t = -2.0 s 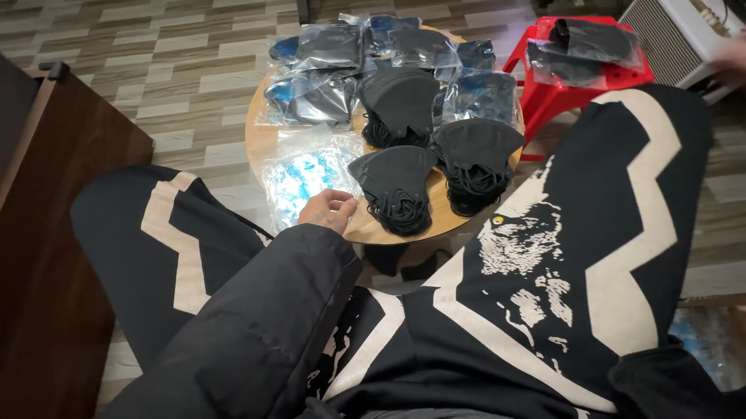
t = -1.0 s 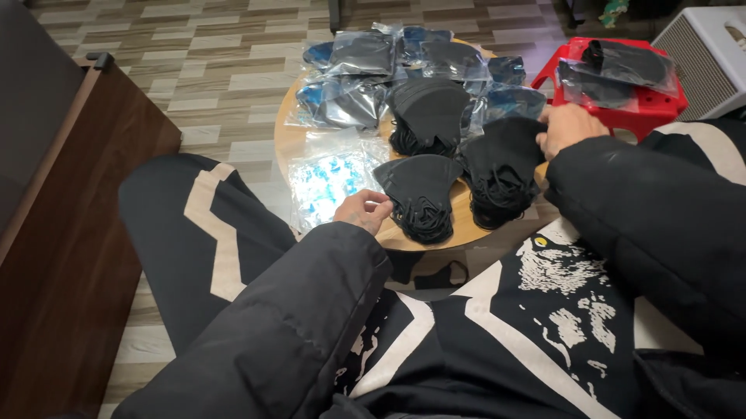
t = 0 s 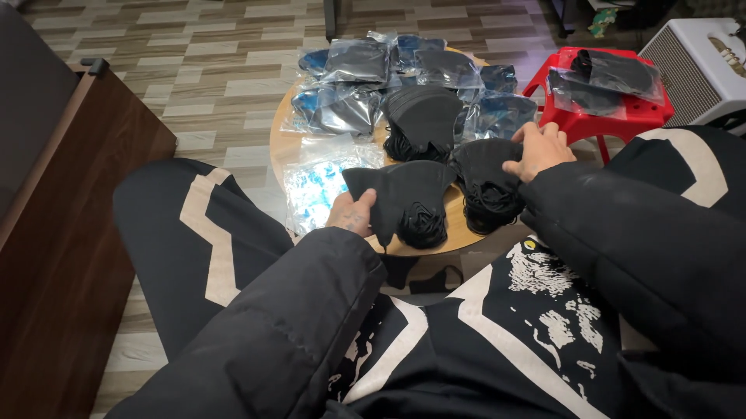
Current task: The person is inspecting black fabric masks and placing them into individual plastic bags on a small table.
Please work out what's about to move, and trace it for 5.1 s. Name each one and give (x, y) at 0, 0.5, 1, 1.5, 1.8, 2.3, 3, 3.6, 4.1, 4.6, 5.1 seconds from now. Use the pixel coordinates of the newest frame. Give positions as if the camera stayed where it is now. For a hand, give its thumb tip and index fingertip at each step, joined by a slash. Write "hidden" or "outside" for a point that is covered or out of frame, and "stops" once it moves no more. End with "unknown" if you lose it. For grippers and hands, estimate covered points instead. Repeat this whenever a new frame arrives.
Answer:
black fabric mask: (382, 193) (388, 194) (372, 181) hidden hidden hidden hidden hidden hidden hidden hidden
black fabric mask: (486, 162) (493, 161) (424, 196) (411, 199) (413, 196) (415, 194) (414, 198) (388, 201) (390, 198) (389, 195) hidden
black fabric mask: hidden hidden hidden (493, 160) (493, 160) (493, 160) (493, 160) (493, 160) (481, 164) (487, 159) (407, 201)
left hand: (377, 190)/(364, 198) (384, 193)/(375, 198) (388, 175)/(381, 189) (387, 161)/(388, 188) (382, 165)/(388, 178) (371, 163)/(390, 158) (402, 174)/(402, 191) (378, 182)/(373, 197) (376, 185)/(374, 198) (377, 177)/(375, 190) (397, 178)/(400, 198)
right hand: (503, 167)/(516, 143) (521, 160)/(529, 144) (453, 171)/(447, 167) (432, 191)/(438, 181) (432, 179)/(427, 186) (429, 172)/(425, 190) (427, 168)/(430, 185) (488, 172)/(487, 167) (513, 154)/(514, 144) (517, 130)/(509, 127) (429, 187)/(435, 182)

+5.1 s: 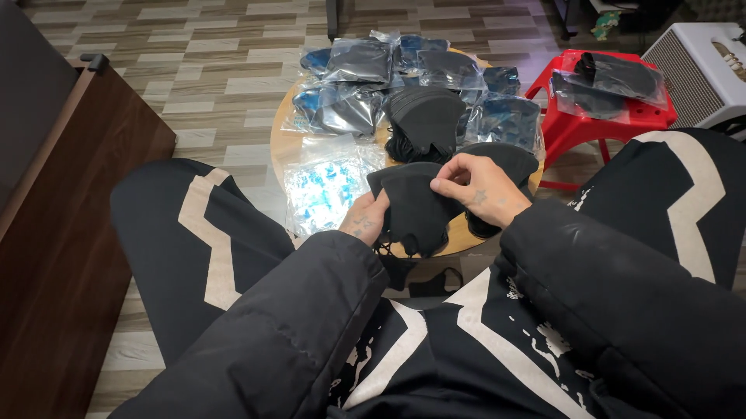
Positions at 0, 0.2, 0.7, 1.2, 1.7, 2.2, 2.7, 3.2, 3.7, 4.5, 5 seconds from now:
black fabric mask: (418, 205) (419, 206) (420, 202) (419, 199) (385, 198) (392, 199) (395, 195) hidden hidden hidden hidden
black fabric mask: (504, 159) (504, 159) (504, 159) (504, 159) (504, 159) (504, 159) (502, 157) (413, 205) (420, 207) (420, 199) (384, 197)
left hand: (401, 178)/(403, 199) (405, 175)/(406, 197) (388, 163)/(399, 166) (382, 160)/(399, 152) (373, 185)/(364, 197) (380, 188)/(373, 197) (379, 187)/(374, 197) (405, 177)/(405, 189) (413, 171)/(402, 191) (392, 160)/(412, 159) (373, 185)/(363, 196)
right hand: (433, 188)/(439, 183) (433, 188)/(438, 185) (432, 178)/(429, 187) (430, 170)/(428, 183) (489, 162)/(491, 161) (504, 176)/(511, 164) (532, 140)/(531, 133) (435, 192)/(439, 183) (438, 185)/(440, 177) (434, 171)/(429, 187) (491, 173)/(494, 168)

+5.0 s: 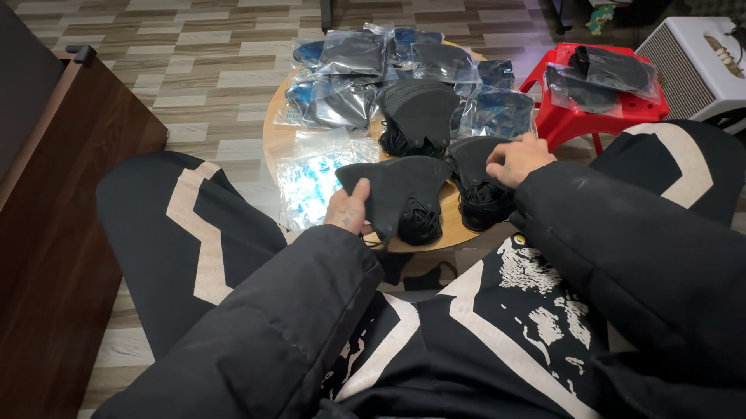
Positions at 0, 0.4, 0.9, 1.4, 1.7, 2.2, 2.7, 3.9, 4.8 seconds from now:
black fabric mask: (478, 159) (478, 159) (491, 152) (418, 205) (410, 201) (413, 198) (416, 191) (387, 193) hidden
black fabric mask: hidden hidden hidden hidden (496, 155) (496, 155) (496, 155) (483, 162) (408, 193)
left hand: (368, 179)/(359, 191) (372, 182)/(363, 193) (372, 182)/(364, 193) (395, 170)/(388, 179) (402, 179)/(405, 194) (406, 161)/(396, 190) (367, 154)/(390, 150) (375, 183)/(368, 193) (400, 175)/(399, 189)
right hand: (487, 167)/(490, 162) (499, 168)/(510, 155) (526, 131)/(523, 125) (438, 181)/(429, 174) (430, 190)/(434, 182) (429, 177)/(429, 179) (430, 165)/(422, 180) (506, 160)/(513, 151) (431, 178)/(437, 168)

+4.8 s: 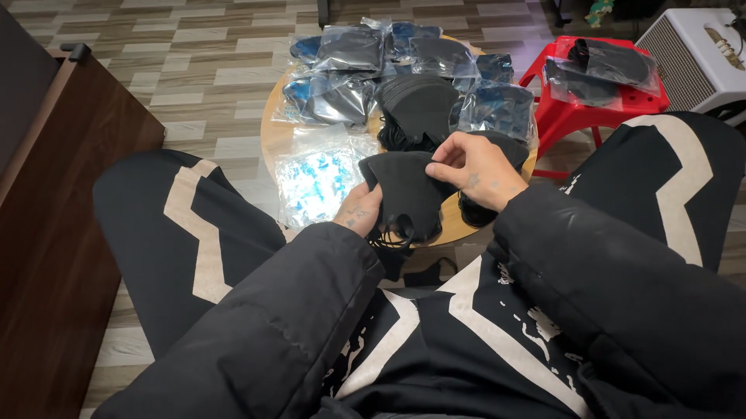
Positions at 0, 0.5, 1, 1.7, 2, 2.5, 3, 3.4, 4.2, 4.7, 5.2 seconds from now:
black fabric mask: (407, 189) (409, 190) (410, 184) (379, 188) (387, 187) (389, 188) (389, 186) hidden hidden hidden hidden
black fabric mask: hidden (482, 154) (482, 154) (482, 154) (482, 154) (482, 154) (491, 146) (412, 197) (410, 189) stops
left hand: (399, 171)/(397, 184) (395, 159)/(392, 182) (363, 146)/(388, 139) (362, 179)/(357, 190) (373, 175)/(364, 186) (373, 179)/(363, 189) (372, 179)/(369, 188) (395, 167)/(390, 171) (391, 159)/(387, 183) (366, 148)/(387, 142) (399, 174)/(394, 182)
right hand: (430, 173)/(436, 163) (430, 166)/(432, 171) (427, 157)/(420, 175) (484, 145)/(487, 144) (493, 163)/(494, 157) (507, 156)/(515, 140) (527, 124)/(522, 115) (443, 171)/(437, 165) (430, 164)/(431, 168) (425, 158)/(422, 179) (431, 154)/(434, 166)

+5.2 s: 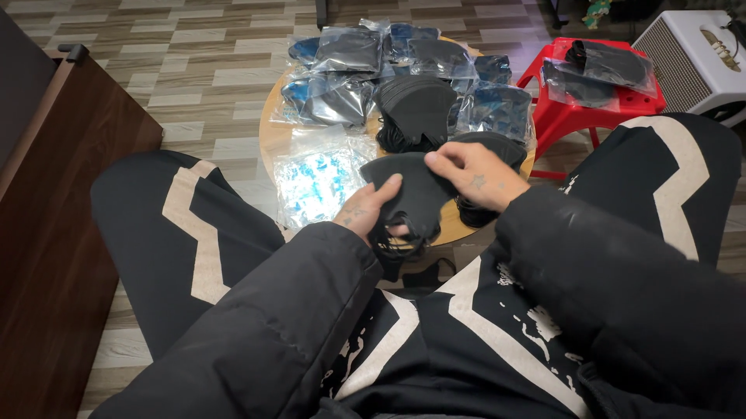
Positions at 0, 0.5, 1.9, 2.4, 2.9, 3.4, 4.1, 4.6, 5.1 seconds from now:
black fabric mask: (409, 187) (391, 187) (392, 190) (392, 185) hidden hidden hidden hidden hidden
black fabric mask: (497, 145) (497, 145) (479, 158) (484, 142) (402, 192) (407, 196) (405, 186) (387, 188) (385, 190)
left hand: (398, 175)/(393, 182) (379, 178)/(369, 185) (381, 178)/(373, 186) (380, 175)/(373, 183) (396, 165)/(395, 177) (391, 160)/(387, 180) (384, 155)/(404, 157) (374, 179)/(365, 188) (376, 180)/(367, 190)
right hand: (430, 154)/(432, 167) (488, 163)/(490, 159) (513, 146)/(512, 137) (524, 119)/(519, 120) (434, 178)/(443, 173) (427, 164)/(427, 171) (422, 161)/(419, 176) (480, 160)/(485, 156) (491, 167)/(502, 152)

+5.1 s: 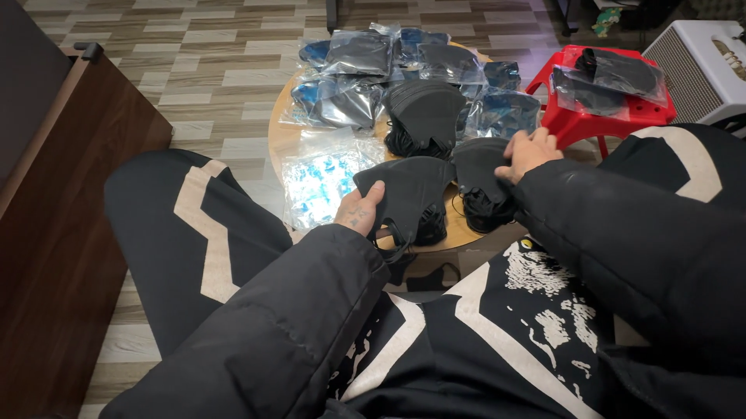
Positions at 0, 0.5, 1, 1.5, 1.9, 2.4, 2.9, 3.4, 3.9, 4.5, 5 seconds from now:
black fabric mask: (481, 162) (486, 155) (491, 148) (442, 176) (424, 195) (425, 194) (427, 187) (421, 187) (399, 190) (402, 190) (399, 183)
black fabric mask: hidden hidden hidden hidden (502, 155) (502, 155) (502, 155) (502, 155) (502, 155) (491, 164) (476, 203)
left hand: (386, 181)/(376, 191) (384, 180)/(376, 189) (385, 180)/(377, 189) (385, 176)/(377, 185) (405, 171)/(403, 186) (409, 162)/(405, 181) (374, 150)/(397, 146) (400, 174)/(391, 187) (388, 178)/(378, 189) (380, 182)/(376, 192) (391, 173)/(388, 185)
right hand: (500, 171)/(511, 156) (521, 142)/(517, 135) (528, 135)/(526, 130) (471, 161)/(469, 152) (440, 188)/(445, 180) (435, 173)/(437, 175) (436, 163)/(431, 182) (445, 157)/(446, 169) (495, 169)/(497, 164) (516, 153)/(516, 147) (475, 175)/(466, 173)

